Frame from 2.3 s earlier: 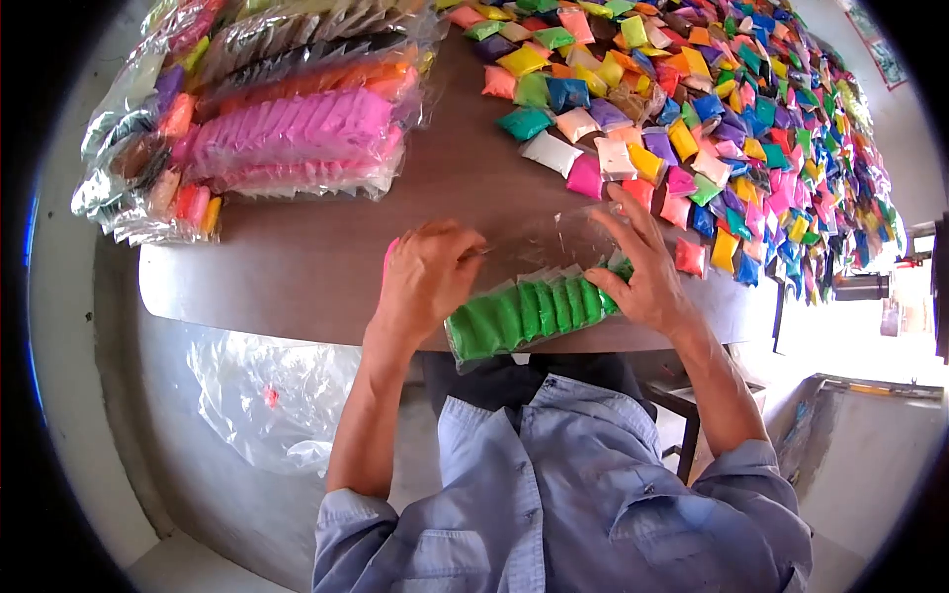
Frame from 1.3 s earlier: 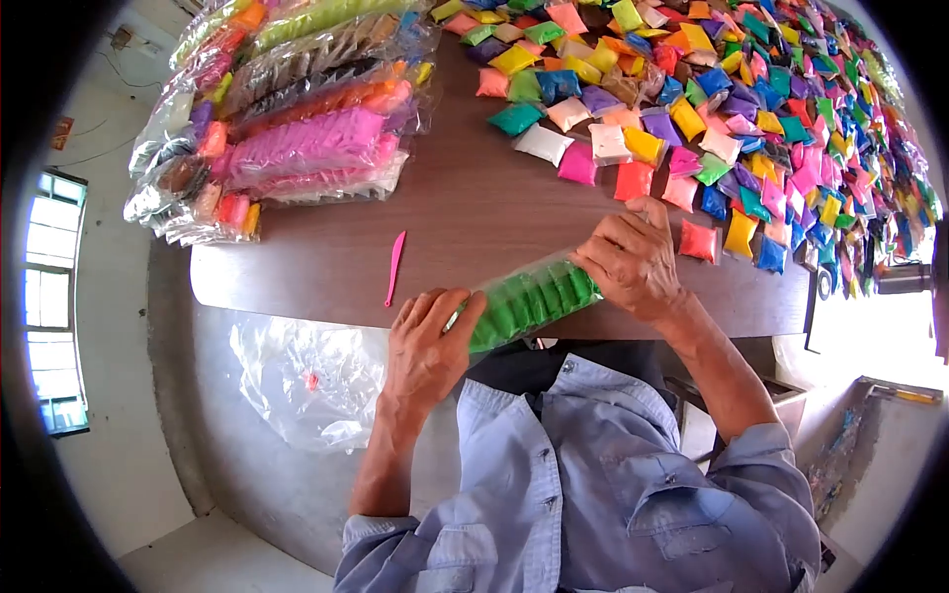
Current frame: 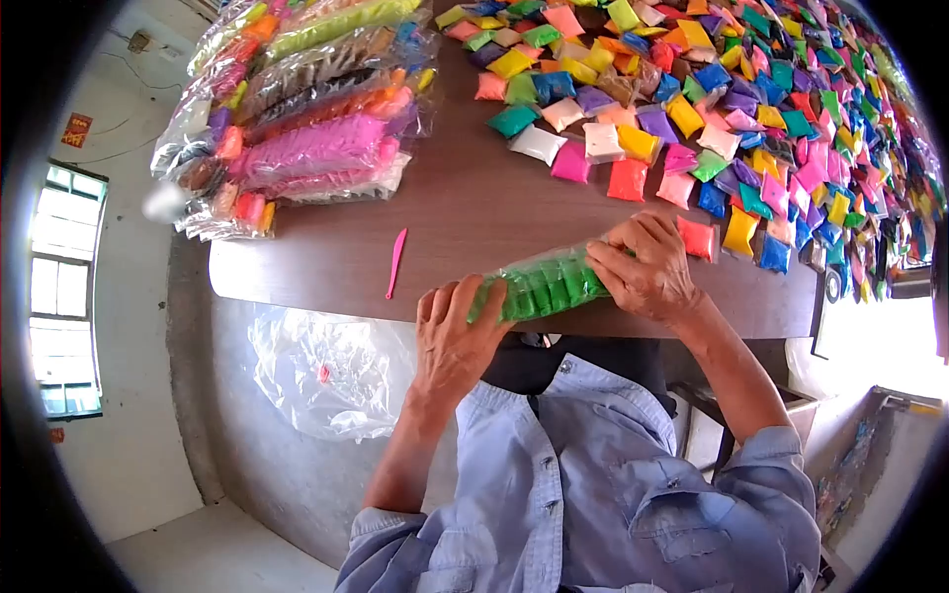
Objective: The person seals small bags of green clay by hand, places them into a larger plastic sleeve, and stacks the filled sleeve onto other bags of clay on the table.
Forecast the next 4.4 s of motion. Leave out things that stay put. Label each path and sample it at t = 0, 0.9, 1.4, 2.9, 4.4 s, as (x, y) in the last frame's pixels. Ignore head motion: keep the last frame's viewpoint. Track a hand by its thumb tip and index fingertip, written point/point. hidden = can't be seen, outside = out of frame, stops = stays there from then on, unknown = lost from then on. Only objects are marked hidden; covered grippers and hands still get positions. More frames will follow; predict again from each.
clear sleeve of green clay packets: (546, 286) (551, 286) (544, 293) (299, 136) (291, 132)
left hand: (506, 321)/(499, 286) (485, 332)/(475, 300) (467, 337)/(466, 307) (233, 131)/(228, 134) (281, 154)/(257, 138)
right hand: (595, 266)/(598, 252) (629, 302)/(619, 266) (634, 307)/(626, 273) (334, 103)/(354, 109) (462, 158)/(466, 169)

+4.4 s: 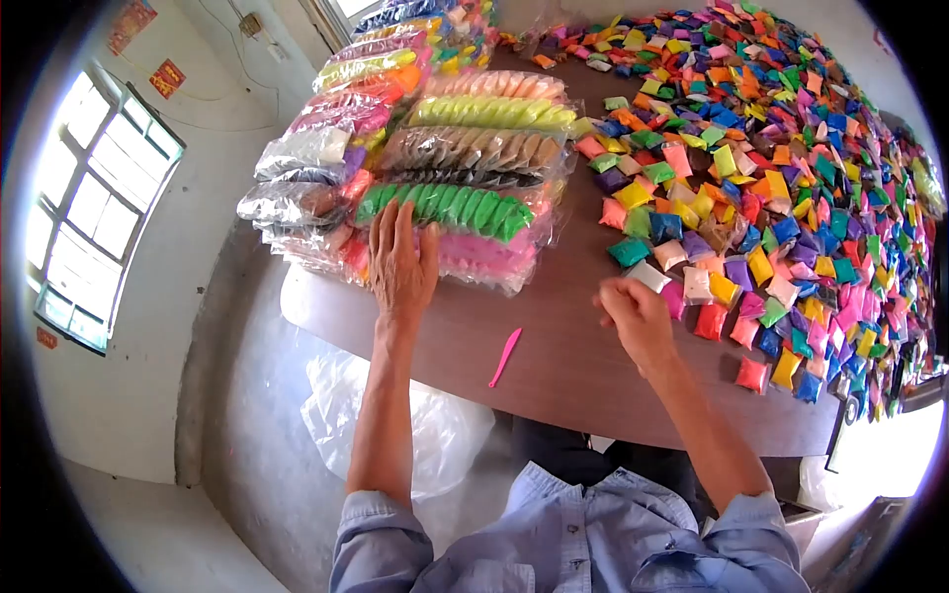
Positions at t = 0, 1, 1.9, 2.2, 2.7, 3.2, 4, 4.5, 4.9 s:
clear sleeve of green clay packets: (445, 209) (448, 204) (448, 204) (448, 204) (450, 226) (454, 221) (475, 167) (485, 135) (483, 137)
stack of multicolored clay sleeves: (474, 166) (474, 166) (474, 166) (484, 155) (484, 171) (483, 167) (495, 129) (500, 110) (500, 110)
left hand: (431, 227)/(408, 201) (429, 236)/(420, 251) (434, 218)/(427, 231) (430, 240)/(425, 246) (425, 243)/(427, 244) (430, 233)/(430, 237) (460, 185)/(451, 197) (476, 148)/(460, 173) (468, 154)/(457, 181)
right hand: (603, 287)/(598, 295) (633, 346)/(634, 339) (667, 258)/(666, 255) (554, 58)/(558, 62) (537, 101)/(531, 100) (551, 79)/(554, 95) (545, 83)/(546, 85) (545, 65)/(544, 66) (577, 44)/(586, 53)

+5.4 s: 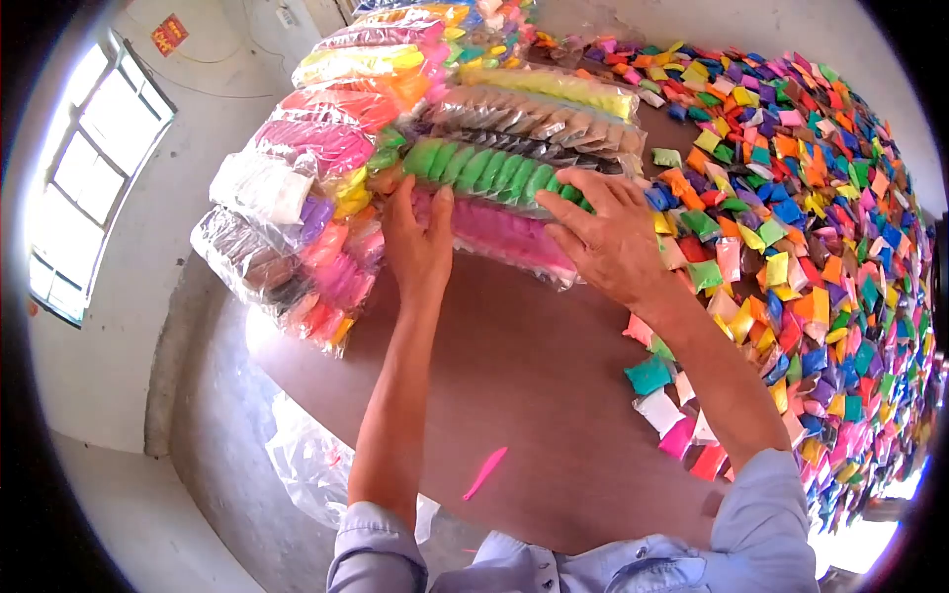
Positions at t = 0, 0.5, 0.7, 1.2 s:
clear sleeve of green clay packets: (489, 172) (499, 176) (506, 184) (506, 184)
left hand: (440, 192)/(405, 178) (454, 197)/(430, 170) (444, 245)/(419, 213) (438, 455)/(426, 442)
right hand: (555, 235)/(545, 202) (580, 275)/(585, 234) (632, 441)/(644, 419) (684, 542)/(694, 532)

